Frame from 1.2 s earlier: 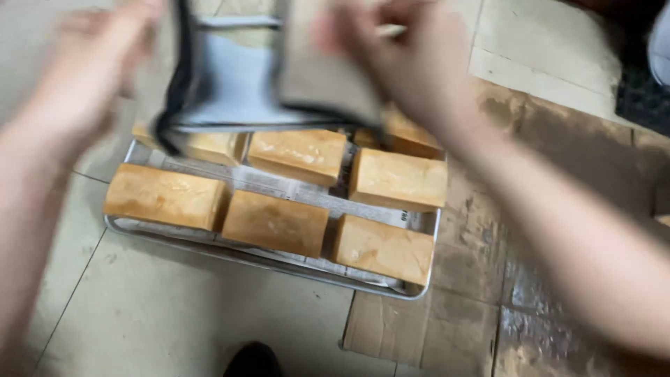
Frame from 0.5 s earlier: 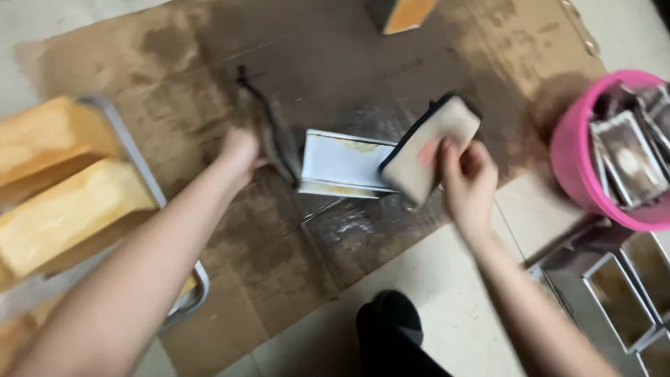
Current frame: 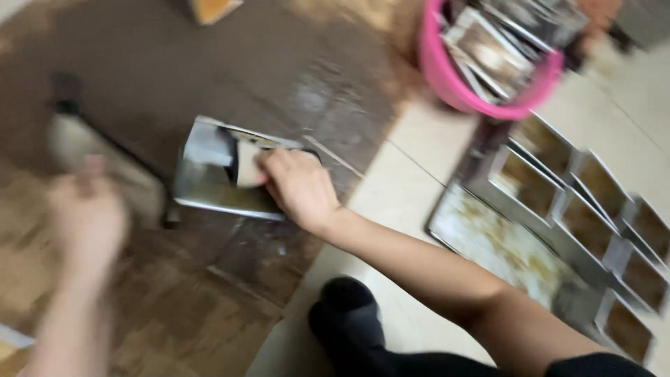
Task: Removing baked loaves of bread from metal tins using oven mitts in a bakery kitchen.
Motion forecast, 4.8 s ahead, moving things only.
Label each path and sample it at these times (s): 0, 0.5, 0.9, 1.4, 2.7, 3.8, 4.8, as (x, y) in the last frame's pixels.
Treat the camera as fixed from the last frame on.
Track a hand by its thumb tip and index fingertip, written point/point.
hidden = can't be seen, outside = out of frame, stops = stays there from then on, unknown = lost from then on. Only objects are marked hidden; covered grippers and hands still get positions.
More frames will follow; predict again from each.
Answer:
plain beige pot holder with black trim: (110, 168) (225, 178) (210, 211) (191, 230) (145, 209) (155, 263) (175, 236)
beige pot holder with red print: (249, 160) (516, 273) (353, 62) outside (230, 124) (186, 63) (241, 171)
metal loaf tin: (228, 173) (553, 268) hidden hidden hidden hidden hidden
metal loaf tin: (209, 8) (209, 8) (209, 8) outside (199, 166) (164, 157) (210, 205)
golden loaf of bread: (216, 9) (216, 9) (216, 9) outside hidden hidden hidden
left hand: (96, 158)/(110, 191) (192, 158)/(214, 167) (169, 192)/(197, 207) (141, 224)/(174, 231) (137, 187)/(138, 220) (144, 258)/(165, 264) (163, 208)/(156, 222)
right hand: (275, 184)/(266, 166) (501, 269)/(502, 270) (372, 57)/(375, 74) outside (203, 117)/(218, 128) (178, 51)/(193, 64) (223, 150)/(237, 150)

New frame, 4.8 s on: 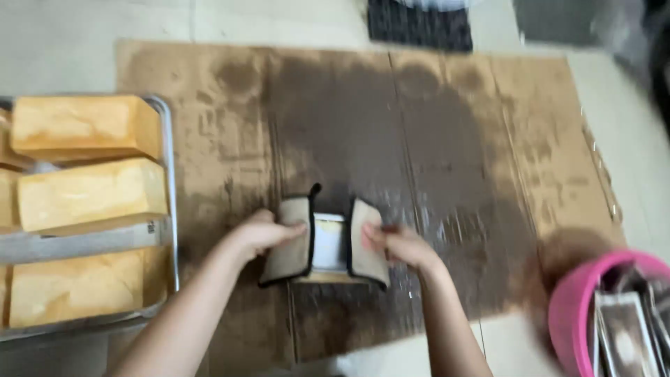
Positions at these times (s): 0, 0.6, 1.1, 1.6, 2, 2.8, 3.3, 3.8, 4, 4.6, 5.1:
plain beige pot holder with black trim: (290, 239) outside outside outside outside (349, 198) (363, 221) (330, 197) (359, 220) outside outside
beige pot holder with red print: (367, 243) (35, 61) outside outside outside (453, 285) (467, 242) (413, 218) (487, 338) outside outside
metal loaf tin: (330, 244) outside outside outside outside (387, 247) (445, 217) (440, 238) (542, 328) outside outside
left hand: (307, 218)/(288, 217) outside outside outside outside (352, 193)/(342, 199) (370, 214)/(361, 217) (328, 196)/(319, 197) (361, 217)/(353, 213) outside outside
right hand: (374, 222)/(377, 227) (7, 28)/(89, 73) outside outside outside (463, 285)/(454, 293) (470, 261)/(481, 242) (424, 219)/(422, 213) (490, 364)/(499, 344) outside outside

